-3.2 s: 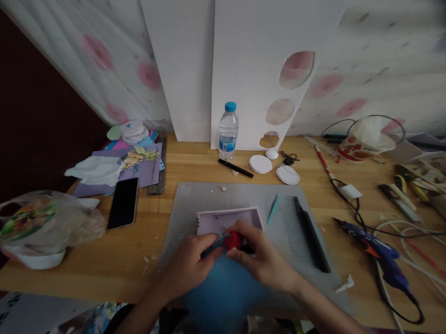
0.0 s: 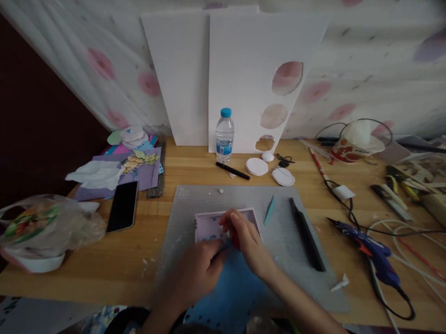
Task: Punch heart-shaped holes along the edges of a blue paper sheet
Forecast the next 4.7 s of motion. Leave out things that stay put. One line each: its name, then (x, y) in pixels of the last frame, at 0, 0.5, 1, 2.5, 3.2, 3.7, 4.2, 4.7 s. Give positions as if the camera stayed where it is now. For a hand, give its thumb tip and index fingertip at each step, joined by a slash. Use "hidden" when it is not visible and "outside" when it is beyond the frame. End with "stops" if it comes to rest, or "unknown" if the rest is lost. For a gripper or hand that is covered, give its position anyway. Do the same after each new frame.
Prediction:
blue paper sheet: (226, 292) (224, 279) (220, 281) (213, 283) (216, 280) (221, 276) (212, 284) (210, 284)
small red craft punch: (236, 238) (233, 236) (231, 242) (225, 239) (222, 238) (229, 228) (227, 235) (227, 241)
left hand: (228, 250)/(228, 260) (220, 244)/(227, 248) (216, 247)/(223, 252) (232, 268)/(220, 250) (231, 257)/(217, 250) (222, 250)/(218, 244) (212, 248)/(210, 252) (212, 247)/(215, 239)
right hand: (232, 212)/(223, 227) (225, 237)/(220, 229) (227, 260)/(224, 246) (219, 249)/(226, 247) (221, 246)/(225, 248) (229, 236)/(226, 229) (226, 247)/(219, 227) (224, 257)/(227, 249)

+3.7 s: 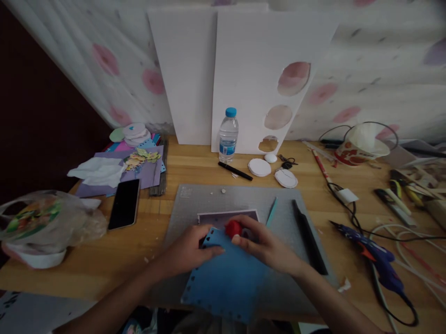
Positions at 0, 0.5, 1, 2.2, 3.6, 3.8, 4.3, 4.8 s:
blue paper sheet: (224, 276) (215, 285) (213, 285) (216, 278) (220, 282) (222, 281) (223, 277) (219, 274)
small red craft punch: (233, 229) (231, 235) (231, 242) (228, 239) (224, 243) (227, 242) (226, 239) (237, 224)
left hand: (226, 251)/(221, 244) (215, 248)/(213, 253) (215, 247)/(218, 239) (216, 252)/(208, 254) (229, 267)/(218, 243) (232, 266)/(221, 246) (234, 266)/(224, 242) (212, 253)/(213, 253)
right hand: (233, 238)/(230, 230) (229, 248)/(223, 228) (228, 258)/(231, 250) (221, 251)/(229, 249) (221, 252)/(224, 248) (224, 252)/(227, 249) (224, 252)/(225, 246) (235, 234)/(231, 222)

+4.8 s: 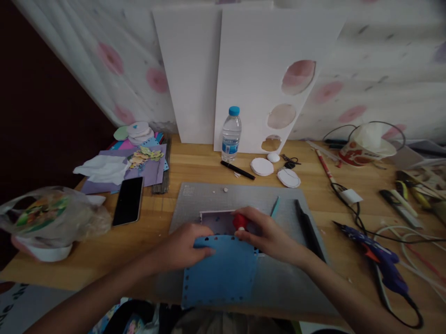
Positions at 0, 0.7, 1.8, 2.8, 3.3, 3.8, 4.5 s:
blue paper sheet: (221, 271) (225, 285) (226, 279) (224, 279) (200, 302) (227, 274) (225, 254)
small red craft punch: (240, 222) (236, 243) (234, 241) (241, 216) (246, 222) (269, 223) (263, 222)
left hand: (214, 250)/(215, 250) (222, 252)/(225, 255) (240, 260)/(228, 245) (217, 266)/(215, 269) (184, 293)/(182, 298) (200, 262)/(200, 264) (201, 247)/(200, 249)
right hand: (237, 232)/(233, 221) (236, 261)/(226, 240) (233, 251)/(234, 248) (243, 221)/(235, 214) (247, 230)/(238, 215) (269, 230)/(265, 217) (259, 223)/(259, 214)

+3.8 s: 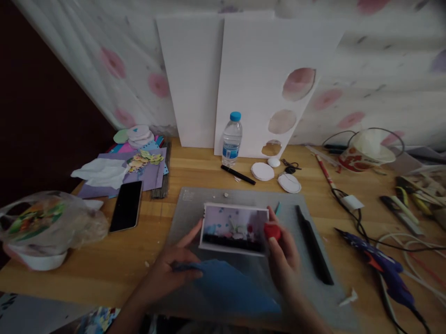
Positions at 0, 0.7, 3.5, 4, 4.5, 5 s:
blue paper sheet: (229, 286) (226, 264) (227, 268) (262, 286) (234, 258) (238, 242)
small red craft punch: (272, 232) (265, 230) (268, 236) (289, 260) (271, 259) (265, 212)
pale pink open box: (234, 229) (233, 227) (230, 209) (212, 209) (195, 191) (195, 191)
left hand: (201, 273)/(201, 275) (201, 257)/(201, 258) (190, 222)/(202, 211) (192, 236)/(191, 238) (189, 214)/(190, 209) (217, 237)/(217, 217)
right hand: (272, 239)/(267, 225) (261, 232)/(260, 221) (266, 237)/(263, 236) (287, 257)/(281, 258) (268, 259)/(268, 255) (265, 216)/(260, 209)

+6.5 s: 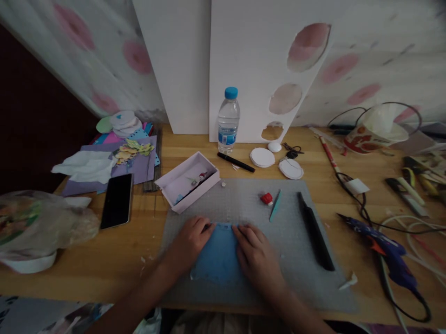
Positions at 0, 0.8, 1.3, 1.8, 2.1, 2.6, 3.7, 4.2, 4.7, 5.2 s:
blue paper sheet: (220, 253) (221, 252) (220, 251) (221, 253) (225, 254) (219, 252) (187, 229) (188, 232) stops
pale pink open box: (188, 182) (188, 182) (188, 182) (188, 182) (188, 182) (188, 181) (194, 175) stops
black utility knife: (316, 233) (316, 233) (316, 233) (316, 233) (316, 233) (316, 233) (314, 230) (324, 231) (294, 266) (253, 282)
left hand: (211, 234)/(216, 226) (213, 247)/(224, 226) (212, 247)/(223, 227) (205, 248)/(212, 226) (205, 248)/(213, 225) (179, 213)/(180, 201) (221, 235)/(217, 228) (228, 243)/(213, 211) (222, 231)/(214, 211) (222, 230)/(212, 209)
right hand: (240, 243)/(232, 228) (230, 249)/(225, 225) (229, 249)/(224, 225) (240, 248)/(233, 225) (253, 251)/(244, 228) (247, 252)/(244, 228) (312, 240)/(321, 228) (320, 245)/(324, 228) (293, 278)/(288, 259) (265, 297)/(257, 274)

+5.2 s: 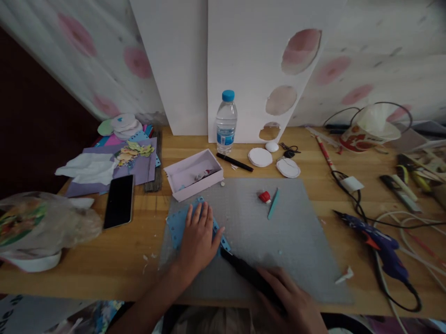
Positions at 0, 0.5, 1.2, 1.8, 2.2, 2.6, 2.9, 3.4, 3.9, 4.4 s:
blue paper sheet: (190, 231) (190, 230) (189, 230) (189, 230) (189, 230) (190, 230) (188, 230) (188, 231) (205, 243) (205, 243)
black utility knife: (252, 277) (253, 275) (254, 272) (254, 265) (253, 262) (249, 258) (246, 252) (242, 243) (256, 260) (252, 252)
left hand: (222, 228)/(212, 208) (221, 232)/(213, 208) (220, 233)/(212, 209) (220, 232)/(213, 209) (219, 232)/(213, 210) (218, 232)/(212, 209) (219, 232)/(210, 210) (218, 233)/(210, 211) (215, 245)/(220, 223) (215, 245)/(220, 223)
right hand: (264, 291)/(256, 269) (262, 287)/(257, 266) (264, 283)/(258, 263) (261, 273)/(255, 255) (260, 269)/(252, 252) (257, 266)/(251, 250) (252, 258)/(246, 242) (247, 249)/(241, 235) (258, 266)/(253, 249) (258, 258)/(251, 241)

